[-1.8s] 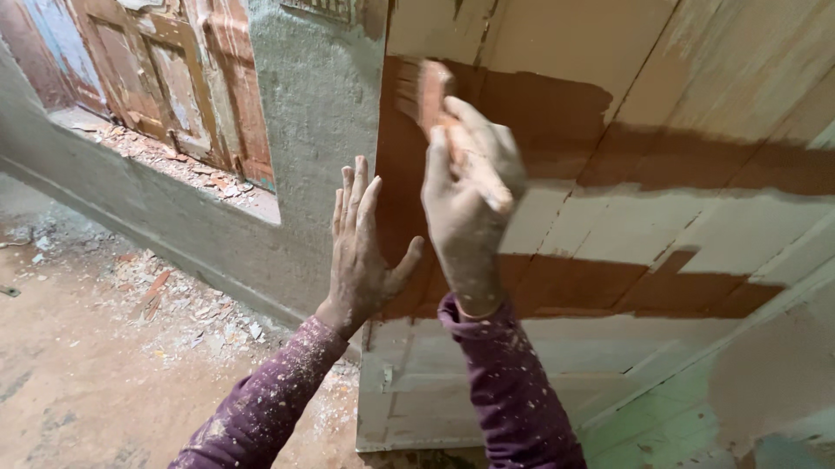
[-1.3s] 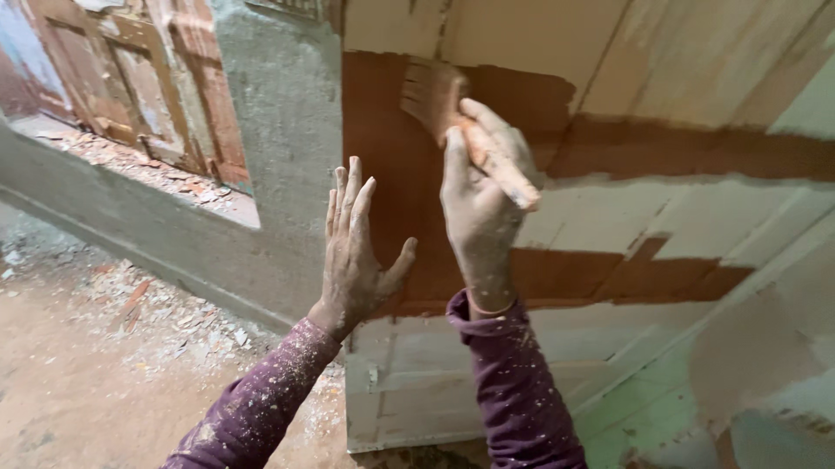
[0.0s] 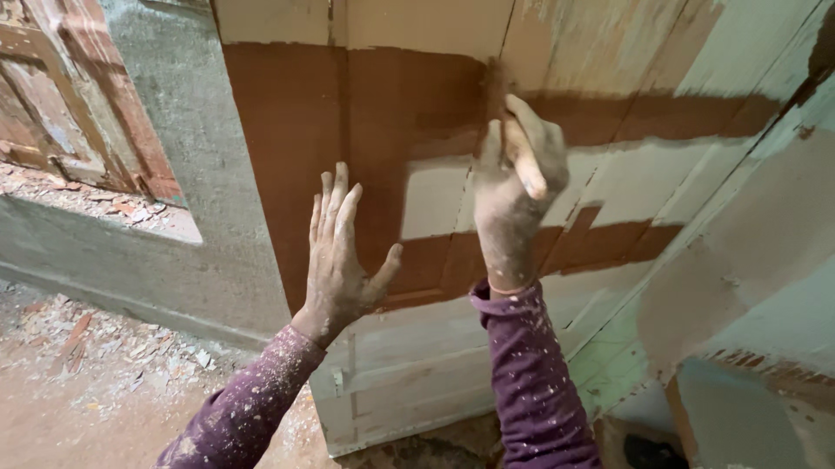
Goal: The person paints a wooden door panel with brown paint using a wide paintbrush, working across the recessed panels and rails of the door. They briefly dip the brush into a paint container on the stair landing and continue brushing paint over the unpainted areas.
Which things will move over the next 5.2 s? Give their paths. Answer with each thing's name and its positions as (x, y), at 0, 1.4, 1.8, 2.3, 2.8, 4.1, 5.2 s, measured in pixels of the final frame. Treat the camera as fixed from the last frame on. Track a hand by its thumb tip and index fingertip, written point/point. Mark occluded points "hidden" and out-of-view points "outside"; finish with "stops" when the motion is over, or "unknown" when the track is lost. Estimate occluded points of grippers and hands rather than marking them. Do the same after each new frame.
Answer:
wide paintbrush with wooden handle: (514, 133) (505, 140) (416, 145) (562, 137) (580, 135) (512, 138) (418, 208)
left hand: (394, 245)/(355, 184) (405, 257)/(367, 194) (405, 263)/(368, 199) (408, 265)/(378, 201) (423, 264)/(395, 203) (440, 263)/(413, 203) (389, 307)/(354, 247)
right hand: (496, 123)/(512, 99) (489, 128)/(504, 106) (400, 139)/(412, 117) (545, 125)/(564, 101) (556, 117)/(578, 97) (505, 150)/(507, 124) (417, 241)/(414, 212)

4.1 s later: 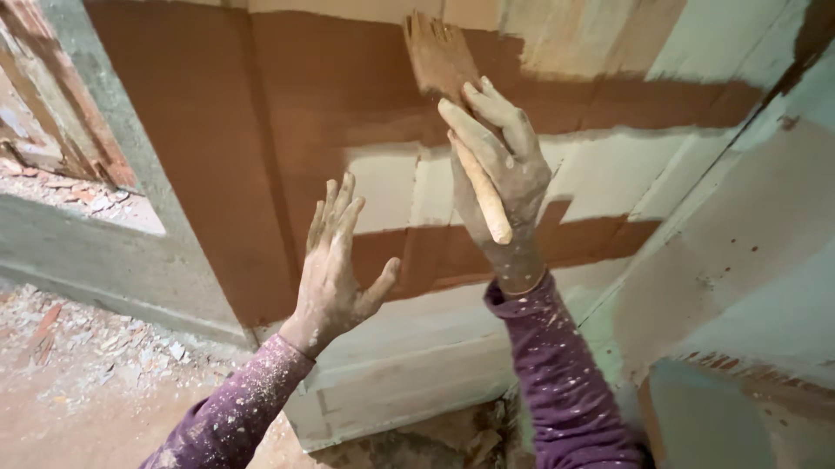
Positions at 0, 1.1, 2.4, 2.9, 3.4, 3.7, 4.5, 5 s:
wide paintbrush with wooden handle: (459, 124) (365, 200) (271, 275) (283, 334) (402, 389) (472, 397) (554, 338) (534, 345)
left hand: (392, 260)/(358, 195) (336, 307)/(293, 243) (212, 264)/(169, 215) (184, 269)/(162, 223) (347, 378)/(340, 331) (482, 463)/(452, 463) (539, 407)/(528, 401) (506, 355)/(499, 344)
right hand: (454, 137)/(452, 107) (365, 237)/(361, 205) (272, 280)/(256, 261) (279, 341)/(272, 331) (402, 401)/(402, 379) (459, 408)/(465, 389) (555, 358)/(547, 348) (536, 345)/(535, 339)

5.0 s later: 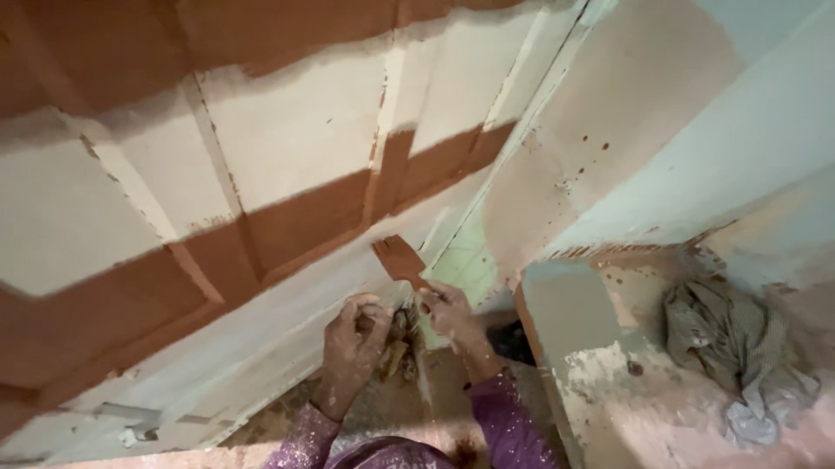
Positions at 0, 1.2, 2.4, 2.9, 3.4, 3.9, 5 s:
wide paintbrush with wooden handle: (415, 278) (418, 280) (440, 206) (438, 213) (441, 230) (436, 222) (434, 242)
left hand: (387, 313)/(377, 301) (377, 317)/(361, 297) (378, 320)/(364, 301) (379, 322)/(365, 301) (380, 325)/(367, 305) (371, 320)/(358, 302) (385, 300)/(375, 278)
right hand: (417, 279)/(415, 269) (420, 289)/(420, 282) (459, 232)/(453, 227) (451, 234)/(448, 232) (449, 261)/(456, 239) (442, 264)/(458, 244) (440, 274)/(454, 244)

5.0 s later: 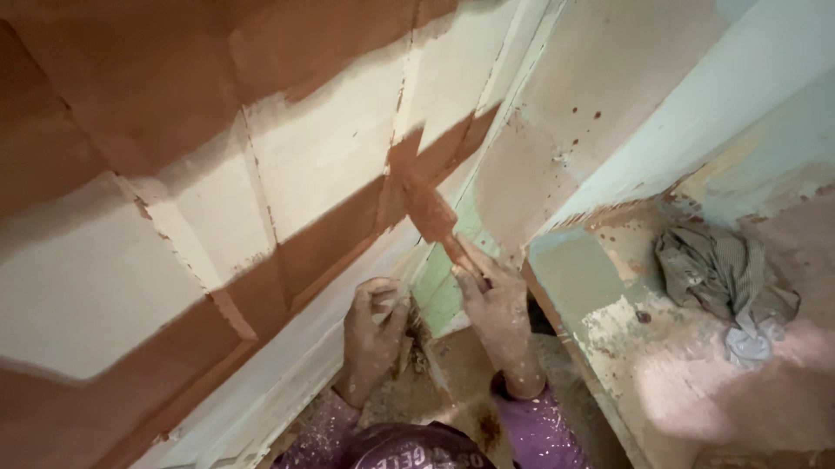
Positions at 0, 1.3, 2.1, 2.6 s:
wide paintbrush with wooden handle: (444, 234) (437, 218) (427, 196) (431, 194)
left hand: (404, 301)/(389, 281) (394, 329)/(378, 312) (392, 338)/(374, 323) (387, 334)/(370, 319)
right hand: (456, 265)/(462, 233) (454, 243)/(461, 224) (445, 240)/(457, 227) (438, 245)/(453, 232)

